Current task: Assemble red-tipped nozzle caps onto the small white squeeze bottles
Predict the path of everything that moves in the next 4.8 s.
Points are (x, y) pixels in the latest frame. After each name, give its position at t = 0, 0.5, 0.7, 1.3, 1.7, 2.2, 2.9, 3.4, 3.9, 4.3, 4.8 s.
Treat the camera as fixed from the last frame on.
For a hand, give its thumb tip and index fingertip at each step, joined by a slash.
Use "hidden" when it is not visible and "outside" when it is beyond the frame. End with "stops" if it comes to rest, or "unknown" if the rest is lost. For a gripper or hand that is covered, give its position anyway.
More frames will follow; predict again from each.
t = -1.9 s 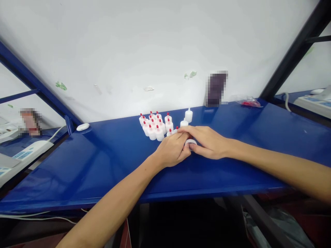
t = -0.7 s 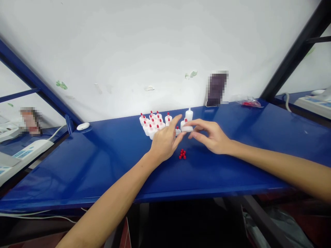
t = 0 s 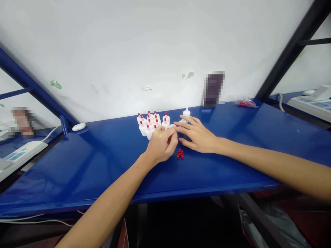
white nozzle cap with red tip: (173, 127) (175, 130) (176, 132) (179, 135) (181, 134) (179, 132) (171, 129) stops
white nozzle cap: (181, 123) (181, 123) (181, 123) (181, 123) (181, 123) (181, 123) (181, 123) (183, 120) (191, 137) (188, 140) (188, 138)
left hand: (174, 134)/(172, 144) (177, 136)/(172, 146) (184, 148)/(177, 155) (186, 147)/(182, 154) (178, 139)/(180, 137) (176, 141)/(180, 142) (180, 155)/(185, 150) (183, 158)/(184, 151) (183, 159)/(182, 152) (182, 156)/(180, 153) (184, 154)/(184, 152)
right hand: (180, 139)/(172, 129) (181, 139)/(172, 129) (183, 135)/(172, 130) (188, 128)/(181, 128) (185, 131)/(176, 127) (184, 136)/(181, 134) (186, 133)/(182, 123) (187, 132)/(180, 120) (191, 136)/(188, 141) (188, 139)/(185, 144) (188, 137)/(186, 143)

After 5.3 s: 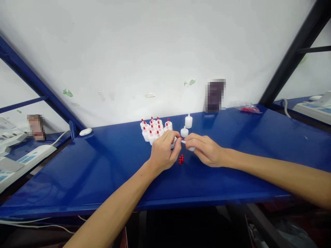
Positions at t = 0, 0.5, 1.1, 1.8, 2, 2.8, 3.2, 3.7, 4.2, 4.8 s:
white nozzle cap: (191, 147) (191, 145) (188, 146) (192, 152) (190, 150) (170, 129) stops
small red tip: (180, 141) (184, 140) (185, 138) hidden hidden hidden hidden hidden (167, 125) (167, 125)
left hand: (179, 139)/(180, 140) (181, 141)/(182, 141) (186, 150)/(186, 139) (189, 156)/(189, 153) (188, 155)/(191, 152) (176, 126)/(174, 129) (172, 128)/(171, 129) (173, 125)/(173, 125) (181, 151)/(184, 153) (179, 153)/(186, 160)
right hand: (193, 147)/(186, 151) (193, 146)/(186, 148) (190, 148)/(184, 134) (191, 155)/(181, 144) (189, 154)/(186, 142) (189, 142)/(183, 129) (192, 135)/(186, 126) (190, 139)/(184, 134) (191, 135)/(188, 133) (190, 140)/(189, 137)

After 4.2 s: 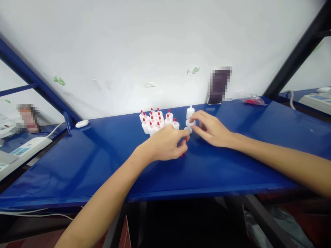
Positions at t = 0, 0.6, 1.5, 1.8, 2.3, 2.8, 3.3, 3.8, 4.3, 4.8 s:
white nozzle cap: (190, 123) (191, 127) (198, 123) (196, 127) (198, 130) (198, 129) (196, 131) (195, 132) (194, 138) (199, 148)
small red tip: hidden hidden (189, 139) (187, 120) (188, 120) (188, 121) (187, 123) (187, 126) hidden hidden
left hand: (182, 143)/(185, 146) (179, 145)/(187, 152) (188, 141)/(192, 143) (188, 121)/(189, 121) (187, 119)/(189, 120) (188, 122)/(189, 122) (187, 127)/(190, 122) (197, 139)/(190, 130) (200, 139)/(187, 140) (205, 151)/(194, 148)
right hand: (193, 127)/(190, 125) (192, 132)/(190, 129) (197, 123)/(197, 122) (198, 126)/(199, 126) (201, 128)/(197, 128) (200, 127)/(196, 127) (198, 130)/(193, 131) (197, 132)/(192, 133) (194, 139)/(192, 134) (199, 150)/(190, 139)

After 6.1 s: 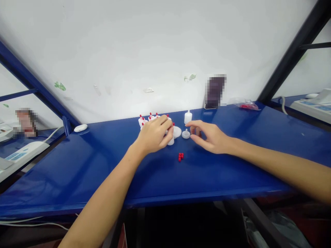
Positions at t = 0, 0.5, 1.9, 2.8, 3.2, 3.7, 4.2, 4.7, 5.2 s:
white nozzle cap: (186, 134) (186, 134) (189, 133) (200, 139) (200, 138) (202, 135) (193, 139) (192, 139) (193, 151)
small red tip: hidden hidden hidden (188, 133) (185, 135) (190, 134) (188, 134) (185, 134) (189, 142)
left hand: (172, 129)/(170, 132) (168, 129)/(167, 128) (186, 151)/(183, 153) (190, 133)/(189, 137) (186, 134)/(186, 137) (192, 135)/(191, 138) (189, 134)/(186, 144) (196, 146)/(187, 143) (189, 156)/(185, 147)
right hand: (192, 137)/(186, 127) (192, 133)/(186, 132) (191, 137)/(186, 133) (202, 139)/(197, 144) (202, 137)/(197, 143) (204, 136)/(199, 140) (194, 139)/(188, 137) (194, 140)/(187, 135) (195, 153)/(183, 137)

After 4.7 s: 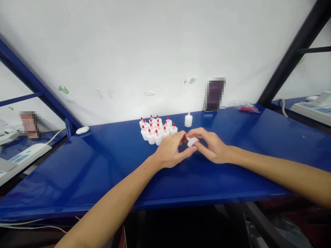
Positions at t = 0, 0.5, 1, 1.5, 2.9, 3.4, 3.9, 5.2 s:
white nozzle cap: (192, 141) (194, 154) (195, 159) (182, 140) (175, 144) stops
white nozzle cap: (189, 117) (189, 117) (189, 117) (189, 117) (187, 118) (186, 121) (186, 123) (189, 136)
small red tip: (186, 136) (190, 145) (189, 152) hidden (174, 139) stops
left hand: (197, 148)/(188, 145) (189, 158)/(185, 149) (192, 165)/(186, 158) (182, 138)/(176, 141) unknown
right hand: (194, 143)/(187, 137) (196, 155)/(184, 139) (199, 157)/(185, 147) (191, 138)/(184, 129) (193, 131)/(185, 116) (191, 134)/(183, 118) (191, 135)/(182, 122) (192, 136)/(185, 139)

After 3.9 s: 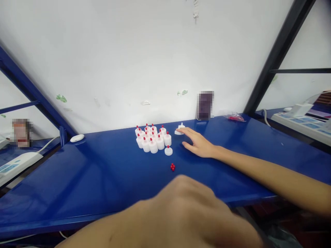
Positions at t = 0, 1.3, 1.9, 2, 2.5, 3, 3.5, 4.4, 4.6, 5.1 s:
white nozzle cap: (179, 132) (182, 144) (181, 150) (181, 150) (180, 155) (182, 162) (179, 154) (170, 147) (170, 148) hidden
white nozzle cap: (180, 129) (180, 129) (180, 129) (180, 129) (180, 129) (180, 129) (180, 129) (180, 129) (179, 129) (178, 137)
small red tip: hidden hidden (173, 144) (174, 144) (179, 150) (180, 155) (174, 151) (167, 144) stops
left hand: outside/(200, 240) (168, 168)/(172, 169) (174, 144)/(172, 147) (175, 144)/(173, 148) (182, 158)/(176, 152) (179, 164)/(178, 159) (181, 160)/(176, 157) (167, 147)/(166, 145) (167, 146)/(166, 144) (174, 154)/(174, 159)
right hand: (185, 143)/(176, 131) (186, 143)/(179, 147) (185, 150)/(177, 153) (185, 150)/(177, 152) (183, 155)/(176, 149) (182, 166)/(171, 152) (182, 155)/(174, 151) (185, 138)/(179, 128) (183, 139)/(177, 129) (186, 140)/(178, 136)

